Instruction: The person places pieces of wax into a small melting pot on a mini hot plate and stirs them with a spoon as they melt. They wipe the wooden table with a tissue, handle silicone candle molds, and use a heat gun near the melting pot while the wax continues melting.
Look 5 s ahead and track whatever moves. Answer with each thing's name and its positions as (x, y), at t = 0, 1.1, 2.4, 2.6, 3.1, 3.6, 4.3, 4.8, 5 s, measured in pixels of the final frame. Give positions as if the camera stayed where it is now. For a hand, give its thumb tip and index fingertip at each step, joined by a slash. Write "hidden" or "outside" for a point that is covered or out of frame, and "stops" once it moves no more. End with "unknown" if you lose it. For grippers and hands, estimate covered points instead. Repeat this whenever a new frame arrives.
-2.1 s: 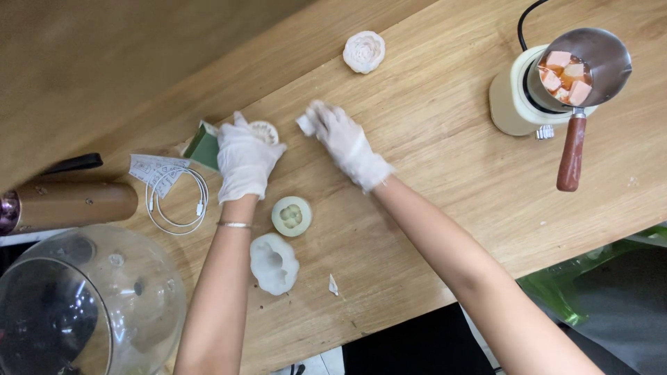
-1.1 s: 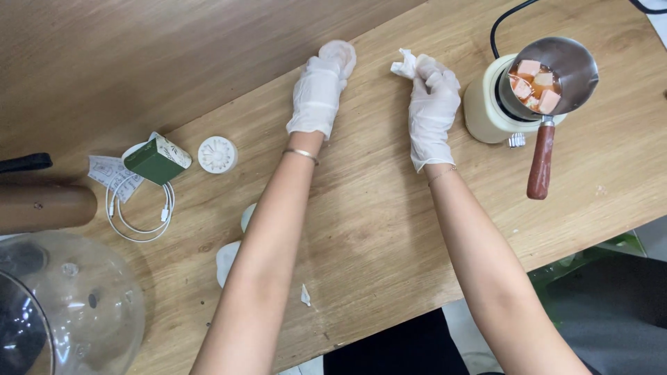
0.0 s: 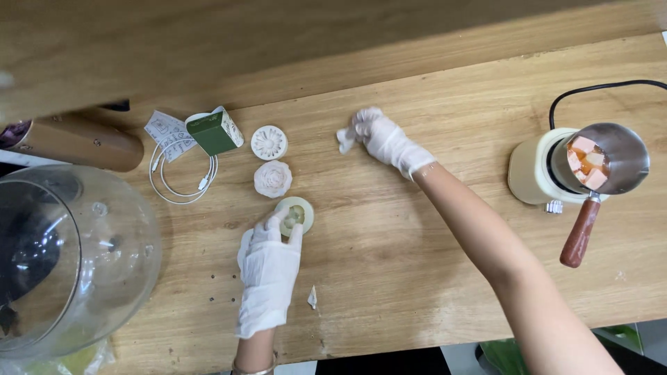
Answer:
crumpled white tissue: (347, 138) (403, 129) (426, 238) (365, 125) (438, 269) (436, 230) (598, 251) (652, 218) (592, 214)
left hand: (299, 228)/(283, 208) (325, 316)/(323, 301) (347, 335)/(344, 320) (347, 346)/(345, 328) (350, 336)/(349, 320) (379, 353)/(378, 336) (486, 355)/(476, 335) (521, 374)/(502, 351) outside/(509, 353)
right hand: (349, 139)/(349, 144) (415, 128)/(415, 134) (445, 235)/(430, 234) (373, 120)/(376, 124) (449, 268)/(441, 268) (447, 235)/(444, 234) (595, 268)/(588, 261) (653, 227)/(661, 221) (584, 229)/(577, 225)

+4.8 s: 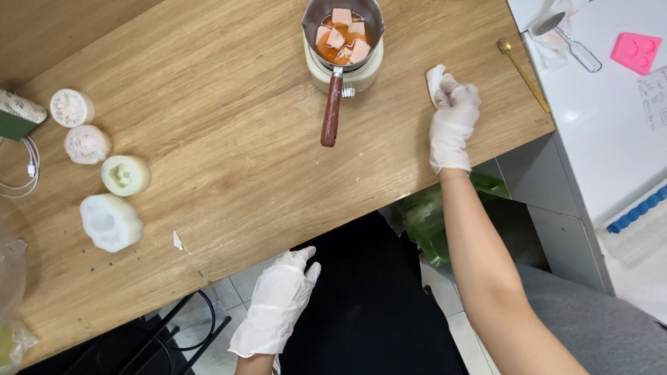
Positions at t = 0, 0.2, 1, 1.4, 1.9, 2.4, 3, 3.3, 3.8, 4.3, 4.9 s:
crumpled white tissue: (437, 83) (391, 95) (353, 143) (240, 127) (321, 173) (347, 156) (225, 201) (269, 186) (354, 156) (368, 173) (368, 173)
left hand: (317, 264)/(310, 248) (322, 265)/(315, 248) (303, 270)/(295, 250) (269, 281)/(261, 261) (250, 281)/(242, 260) (263, 276)/(255, 255) (233, 274)/(225, 256) (226, 281)/(218, 262) (243, 278)/(232, 258) (303, 267)/(294, 239) (337, 258)/(327, 232)
right hand: (440, 93)/(443, 85) (389, 113)/(380, 110) (358, 157)/(351, 149) (256, 127)/(244, 125) (333, 170)/(327, 171) (348, 171)/(346, 165) (237, 208)/(238, 203) (278, 198)/(281, 197) (346, 170)/(346, 165) (422, 175)/(436, 157) outside

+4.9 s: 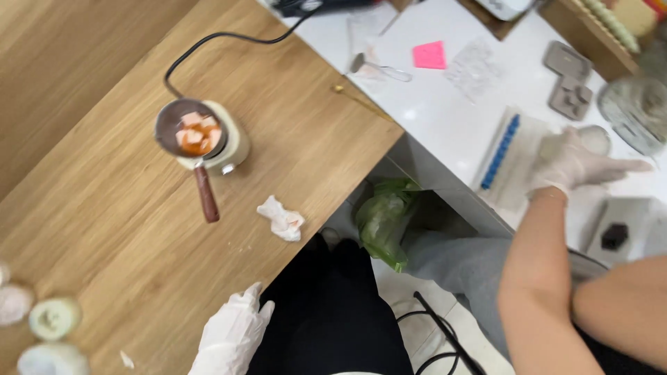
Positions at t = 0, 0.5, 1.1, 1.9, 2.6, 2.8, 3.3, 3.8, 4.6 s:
crumpled white tissue: (281, 218) (281, 218) (281, 218) (205, 214) (169, 233) (185, 276) (185, 227) (297, 166) (432, 183)
clear ribbed cylindrical candle mold: (578, 145) (445, 237) outside (236, 326) (239, 325) (235, 328) (229, 330) (255, 300) (360, 268)
left hand: (270, 305)/(255, 285) (293, 318)/(243, 269) (253, 366)/(192, 354) (273, 306)/(244, 305) (274, 310)/(240, 312) (259, 311)/(239, 311) (265, 316)/(227, 313) (284, 296)/(247, 288) (378, 281)/(349, 241)
right hand: (569, 136)/(650, 166) (437, 147)/(444, 132) outside/(186, 347) (188, 240)/(179, 240) (169, 263)/(151, 265) (187, 292)/(170, 289) (184, 258)/(178, 257) (281, 196)/(271, 185) (447, 200)/(445, 181)

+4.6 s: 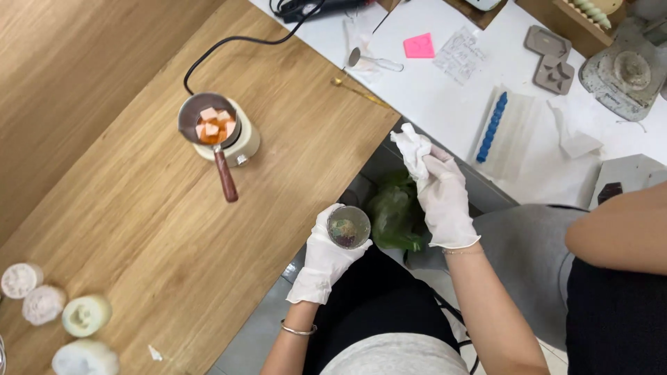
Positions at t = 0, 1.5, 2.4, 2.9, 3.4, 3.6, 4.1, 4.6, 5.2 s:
crumpled white tissue: (413, 150) (355, 141) (320, 165) (320, 165) (320, 165) (320, 165) (320, 156) (319, 146) (327, 157)
clear ribbed cylindrical candle mold: (348, 227) (485, 87) stops
black heat gun with red nozzle: (318, 6) (318, 6) (349, 38) (392, 65) (394, 105) (324, 143) (325, 117) (401, 30) (272, 9)
left hand: (368, 242)/(338, 208) (338, 170)/(337, 164) (321, 185)/(320, 183) (372, 98)/(368, 79) (422, 51)/(397, 28) (363, 50)/(326, 38) (337, 47)/(303, 40) (332, 136)/(326, 131) (333, 161)/(334, 151)
right hand: (425, 159)/(422, 143) (372, 143)/(364, 140) (344, 17)/outside (391, 51)/(411, 25) (436, 67)/(427, 73) (411, 97)/(404, 78) (364, 112)/(330, 59) outside outside

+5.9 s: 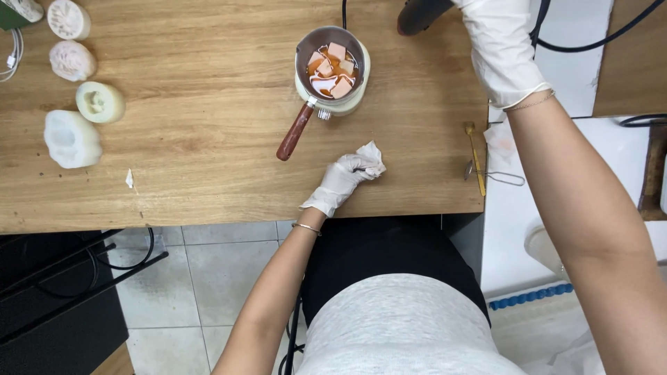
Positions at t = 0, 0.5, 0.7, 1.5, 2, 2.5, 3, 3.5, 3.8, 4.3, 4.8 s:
crumpled white tissue: (370, 160) (367, 160) (367, 161) (368, 159) (389, 149) (393, 35) (377, 26) (405, 50) (403, 64) (396, 109) (398, 110)
left hand: (371, 176)/(376, 168) (368, 172)/(373, 165) (367, 172)/(371, 166) (370, 170)/(373, 164) (387, 150)/(390, 143) (405, 41)/(399, 41) (415, 33)/(399, 13) (441, 75)/(428, 41) (437, 83)/(417, 55) (407, 132)/(410, 102) (407, 133)/(412, 107)

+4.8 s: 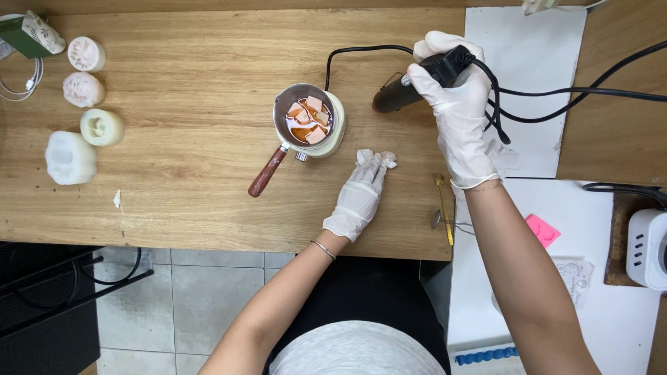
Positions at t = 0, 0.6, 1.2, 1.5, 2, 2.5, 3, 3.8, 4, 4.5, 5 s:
crumpled white tissue: (376, 159) (375, 159) (374, 161) (379, 163) (374, 154) (416, 100) (396, 71) (371, 166) (341, 200) (271, 227) (256, 226)
black heat gun with red nozzle: (423, 80) (462, 96) (486, 105) (468, 104) (441, 108) (519, 150) (530, 131) (453, 126) (410, 126) (399, 122) (369, 130)
left hand: (377, 184)/(382, 161) (375, 185)/(380, 161) (370, 182)/(378, 161) (371, 176)/(375, 160) (379, 157)/(374, 150) (421, 99)/(418, 95) (395, 80)/(397, 70) (371, 163)/(374, 167) (346, 195)/(348, 198) (275, 214)/(281, 238) (261, 214)/(266, 230)
right hand: (411, 73)/(435, 42) (446, 91)/(477, 63) (471, 98)/(505, 73) (459, 94)/(491, 70) (428, 104)/(456, 76) (505, 148)/(557, 129) (520, 129)/(570, 114) (444, 124)/(485, 100) (405, 121)/(436, 97) (395, 112)/(424, 90) (368, 117)/(390, 96)

